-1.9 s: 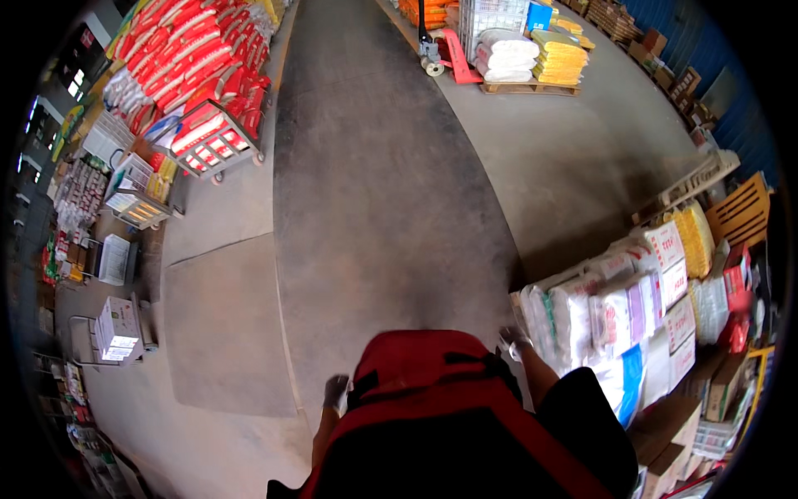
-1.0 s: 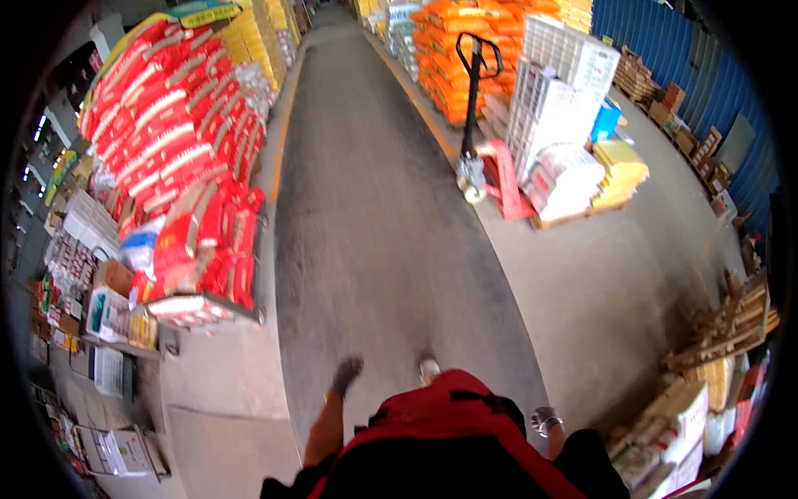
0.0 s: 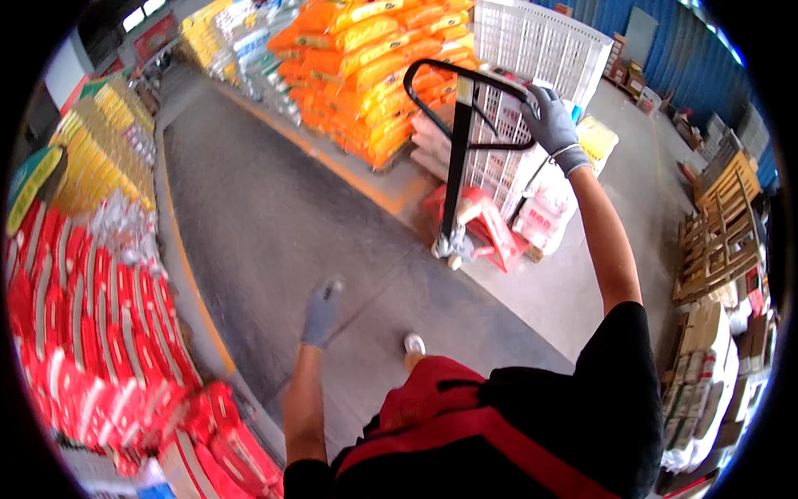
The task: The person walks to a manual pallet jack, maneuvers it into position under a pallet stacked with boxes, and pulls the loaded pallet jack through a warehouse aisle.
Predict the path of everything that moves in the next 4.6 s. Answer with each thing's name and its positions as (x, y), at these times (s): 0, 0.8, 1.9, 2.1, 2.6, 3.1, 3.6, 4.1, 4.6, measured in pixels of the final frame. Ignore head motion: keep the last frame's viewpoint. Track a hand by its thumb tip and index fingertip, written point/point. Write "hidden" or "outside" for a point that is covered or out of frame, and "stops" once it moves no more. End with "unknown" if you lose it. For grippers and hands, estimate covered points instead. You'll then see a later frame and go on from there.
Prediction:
red manual pallet jack: (468, 222) (429, 202) (430, 195) (431, 192) (440, 181) (449, 174) (450, 175) (424, 188) (432, 221)
left hand: (338, 287)/(340, 281) (394, 135)/(394, 115) (390, 135)/(384, 126) (401, 122)/(395, 115) (429, 93)/(426, 86) (454, 78)/(461, 69) (451, 82)/(452, 77) (342, 227)/(342, 223) (310, 278)/(316, 272)
right hand: (525, 104)/(528, 85) (462, 155)/(460, 150) (465, 165)/(465, 150) (475, 148)/(477, 141) (502, 110)/(505, 107) (526, 97)/(527, 90) (523, 111)/(526, 104) (404, 273)/(405, 269) (351, 321)/(358, 322)

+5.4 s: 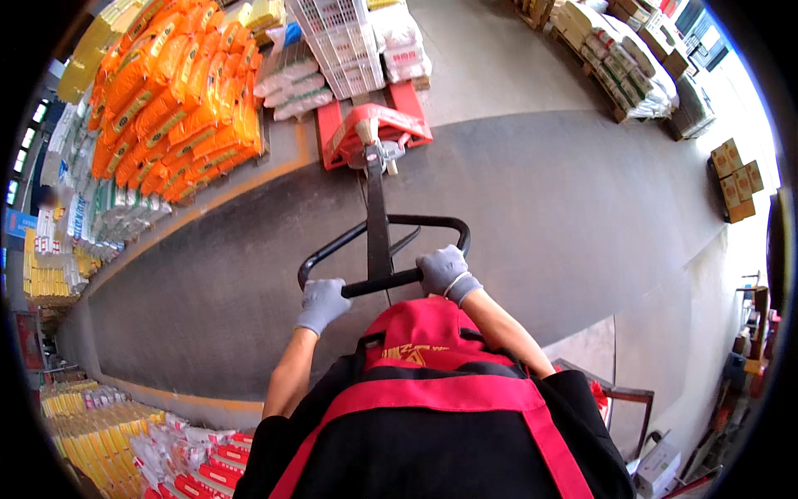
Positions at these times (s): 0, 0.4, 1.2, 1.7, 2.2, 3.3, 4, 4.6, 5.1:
red manual pallet jack: (372, 131) (374, 184) (521, 217) (558, 177) (564, 164) (654, 237) (693, 225) (720, 208) (747, 227)
left hand: (347, 294)/(341, 293) (341, 343)/(333, 344) (475, 420)/(456, 424) (600, 353)/(584, 353) (598, 309)/(585, 318) (672, 282)/(666, 291) (706, 239)/(703, 245) (722, 236)/(719, 240) (744, 234)/(743, 234)
right hand: (425, 273)/(428, 271) (423, 332)/(427, 326) (545, 353)/(543, 350) (607, 279)/(604, 274) (613, 246)/(609, 246) (673, 239)/(671, 237) (699, 207)/(697, 208) (720, 210)/(720, 210) (732, 255)/(730, 251)

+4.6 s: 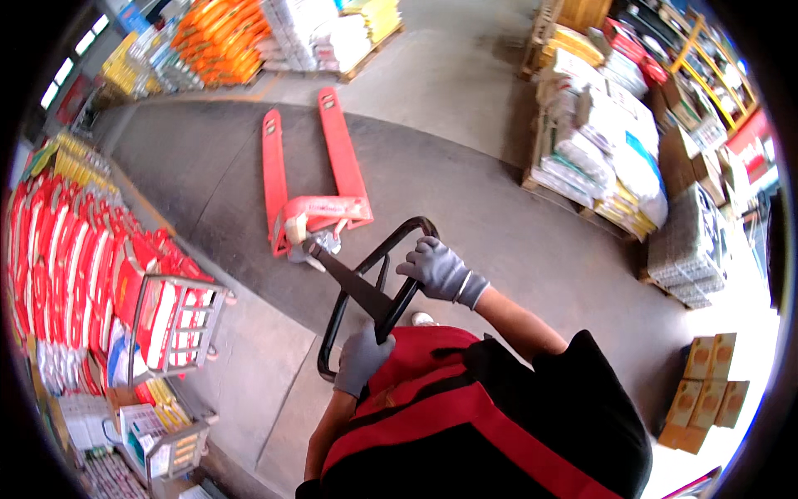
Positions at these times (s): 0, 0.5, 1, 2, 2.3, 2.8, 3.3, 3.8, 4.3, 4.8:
red manual pallet jack: (318, 215) (506, 404) (600, 472) outside outside hidden hidden hidden hidden hidden
left hand: (391, 336)/(376, 334) (530, 429)/(523, 427) (607, 467)/(602, 465) outside outside unknown
right hand: (419, 278)/(406, 271) (525, 461)/(525, 450) outside outside unknown

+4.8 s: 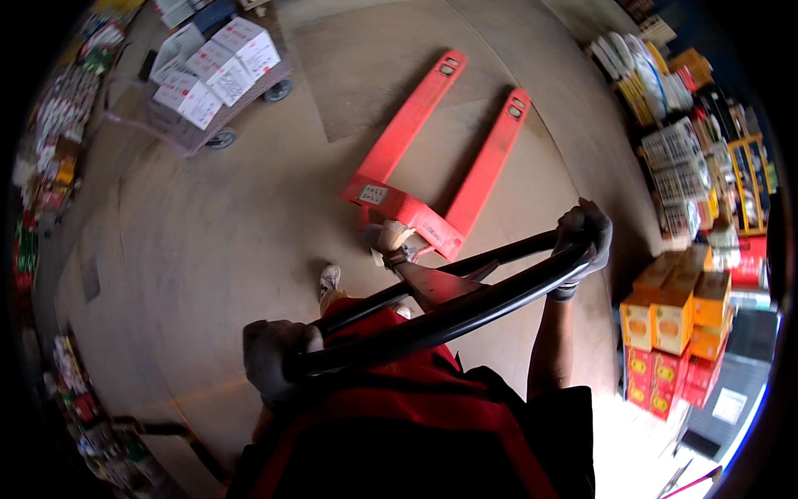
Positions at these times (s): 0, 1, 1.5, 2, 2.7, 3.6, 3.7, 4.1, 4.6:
red manual pallet jack: (405, 218) (473, 277) (455, 325) (456, 303) (393, 152) (380, 77) (376, 72) (375, 72) (380, 59)
left hand: (305, 330)/(301, 335) (252, 222)/(229, 212) (287, 253)/(264, 236) (252, 253)/(239, 243) (250, 75)/(240, 70) (295, 1)/outside outside outside outside
right hand: (574, 212)/(582, 205) (513, 189)/(530, 177) (537, 226)/(551, 218) (461, 219)/(472, 213) (392, 56)/(399, 52) (380, 16)/(385, 8) (376, 17)/(381, 9) (378, 20)/(382, 14) (391, 15)/(395, 11)

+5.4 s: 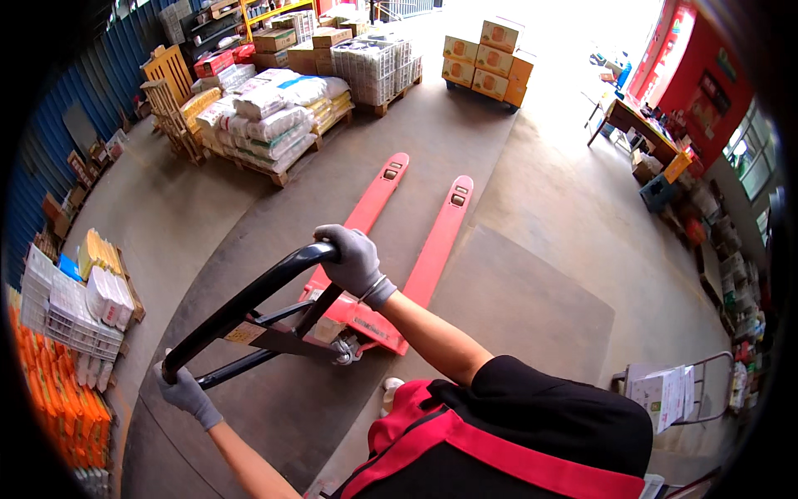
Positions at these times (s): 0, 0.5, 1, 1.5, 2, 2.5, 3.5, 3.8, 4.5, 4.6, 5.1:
red manual pallet jack: (355, 318) (331, 277) (247, 220) (237, 189) (246, 157) (232, 122) (285, 77) (311, 63) (388, 55) (398, 56) (435, 55)
left hand: (170, 357)/(173, 365) (148, 275)/(148, 276) (162, 208)/(159, 219) (169, 179)/(165, 189) (170, 152)/(167, 163) (192, 114)/(188, 121) (279, 57)/(273, 60) (312, 44)/(308, 46) (401, 33)/(397, 34) (409, 34)/(405, 34) (444, 35)/(440, 34)
right hand: (324, 250)/(322, 235) (282, 208)/(280, 195) (292, 153)/(291, 140) (297, 128)/(296, 116) (279, 118)/(279, 107) (281, 98)/(282, 91) (324, 70)/(327, 62) (345, 62)/(349, 55) (435, 61)/(439, 59) (452, 63)/(456, 62) (497, 66)/(500, 65)

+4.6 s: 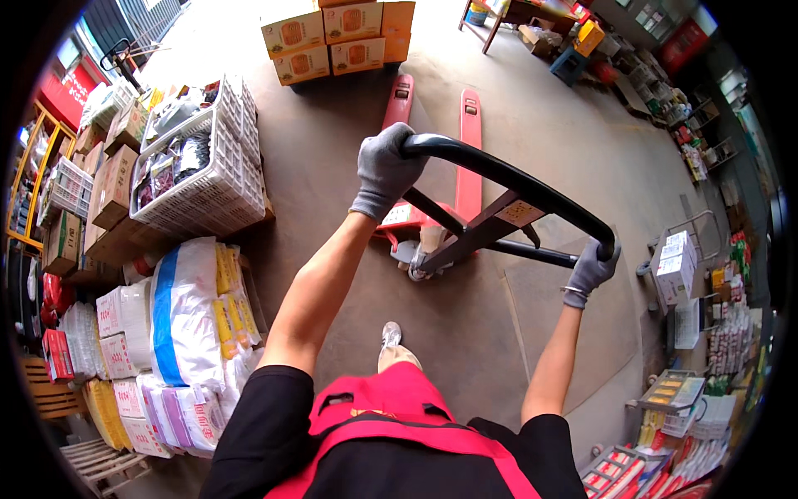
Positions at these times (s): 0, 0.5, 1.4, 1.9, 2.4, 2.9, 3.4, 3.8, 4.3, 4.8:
red manual pallet jack: (426, 225) (436, 125) (476, 60) (520, 46) (528, 25) (531, 8) (517, 2) outside outside outside
left hand: (429, 142)/(412, 145) (454, 67)/(443, 67) (471, 12)/(463, 12) (482, 0)/(477, 2) outside outside/(499, 1) (519, 2)/(517, 2) outside outside outside
right hand: (596, 237)/(603, 233) (594, 150)/(598, 147) (575, 83)/(579, 82) (567, 54)/(572, 50) (554, 29)/(556, 24) (562, 30)/(563, 29) (558, 18)/(558, 17) outside outside outside

